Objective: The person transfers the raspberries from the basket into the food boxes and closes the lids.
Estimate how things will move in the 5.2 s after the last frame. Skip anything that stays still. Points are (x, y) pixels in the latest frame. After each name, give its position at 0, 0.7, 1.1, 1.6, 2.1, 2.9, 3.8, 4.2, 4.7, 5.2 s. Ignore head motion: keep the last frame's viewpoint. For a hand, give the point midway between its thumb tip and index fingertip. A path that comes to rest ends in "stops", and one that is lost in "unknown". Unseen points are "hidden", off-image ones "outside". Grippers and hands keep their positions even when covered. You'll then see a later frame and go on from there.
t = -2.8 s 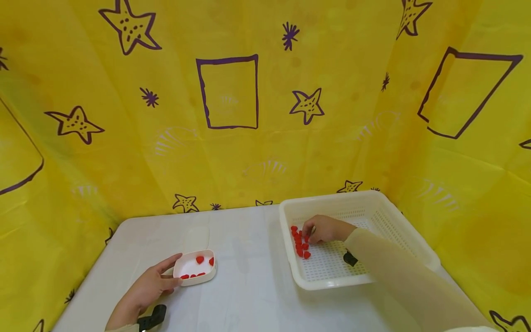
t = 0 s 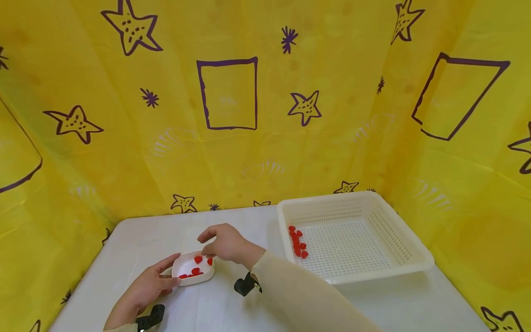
red raspberry: (299, 233) (299, 233) (299, 233) (299, 233) (299, 233) (301, 235) (302, 221) (301, 211) (272, 194) (222, 222)
right hand: (194, 250) (244, 194) (297, 182) (300, 221) (297, 236) (298, 240) (300, 224) (299, 212) (269, 194) (216, 223)

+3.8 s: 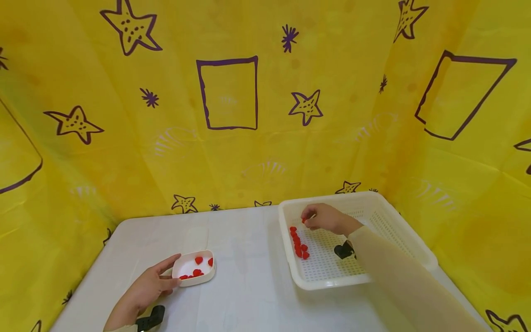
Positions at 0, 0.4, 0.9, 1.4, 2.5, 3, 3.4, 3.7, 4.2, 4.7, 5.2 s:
red raspberry: (304, 221) (302, 211) (273, 195) (223, 223) (206, 268) stops
right hand: (302, 224) (300, 213) (269, 194) (216, 224) (199, 251) (258, 198) (298, 208) (303, 236) (304, 251) stops

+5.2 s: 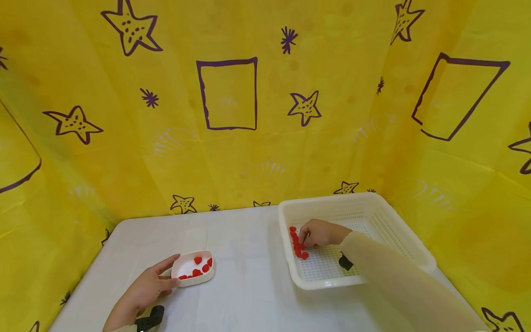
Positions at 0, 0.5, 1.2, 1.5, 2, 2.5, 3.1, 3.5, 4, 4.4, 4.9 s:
red raspberry: (303, 247) (303, 239) (276, 207) (240, 219) (205, 246) (204, 261) stops
red raspberry: (304, 255) (304, 255) (304, 255) (304, 255) (304, 255) (304, 255) (304, 255) (304, 255) (305, 255) (305, 255) (302, 237)
right hand: (300, 248) (300, 240) (273, 207) (236, 219) (201, 246) (201, 243) (263, 198) (300, 236) (304, 260) (304, 259) (300, 240)

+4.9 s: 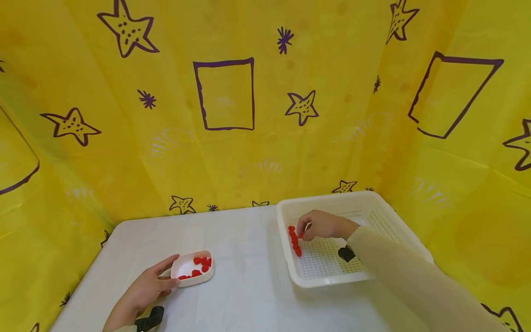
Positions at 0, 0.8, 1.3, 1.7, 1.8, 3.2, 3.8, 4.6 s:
red raspberry: (300, 236) (221, 228) (207, 249) (197, 266) stops
right hand: (299, 239) (215, 230) (193, 257) (197, 250) (200, 241) (301, 250) (299, 258) (298, 257)

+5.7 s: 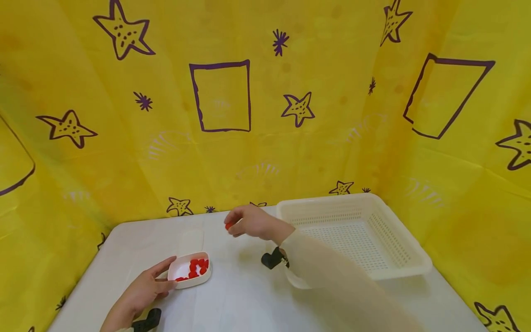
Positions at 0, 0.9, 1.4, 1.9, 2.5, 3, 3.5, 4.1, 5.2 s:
red raspberry: (228, 226) (176, 275) stops
red raspberry: (293, 248) (293, 248) (293, 248) (293, 248) (293, 248) (295, 248) (296, 250) (292, 210) (182, 268)
right hand: (222, 231) (185, 255) (236, 204) (293, 224) (292, 251) (292, 253) (292, 255) (288, 215) (184, 252)

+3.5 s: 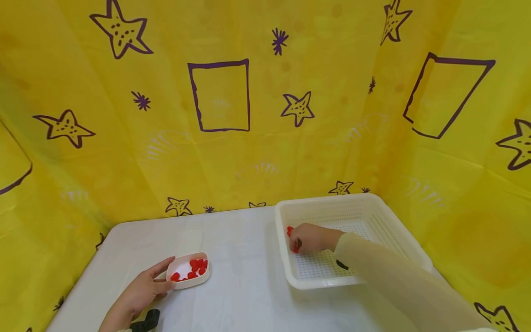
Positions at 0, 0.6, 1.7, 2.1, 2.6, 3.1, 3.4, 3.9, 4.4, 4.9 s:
red raspberry: (295, 250) (291, 210) (181, 269) stops
right hand: (292, 256) (287, 215) (183, 253) (207, 225) (287, 208) (295, 235) (294, 245) (294, 249) stops

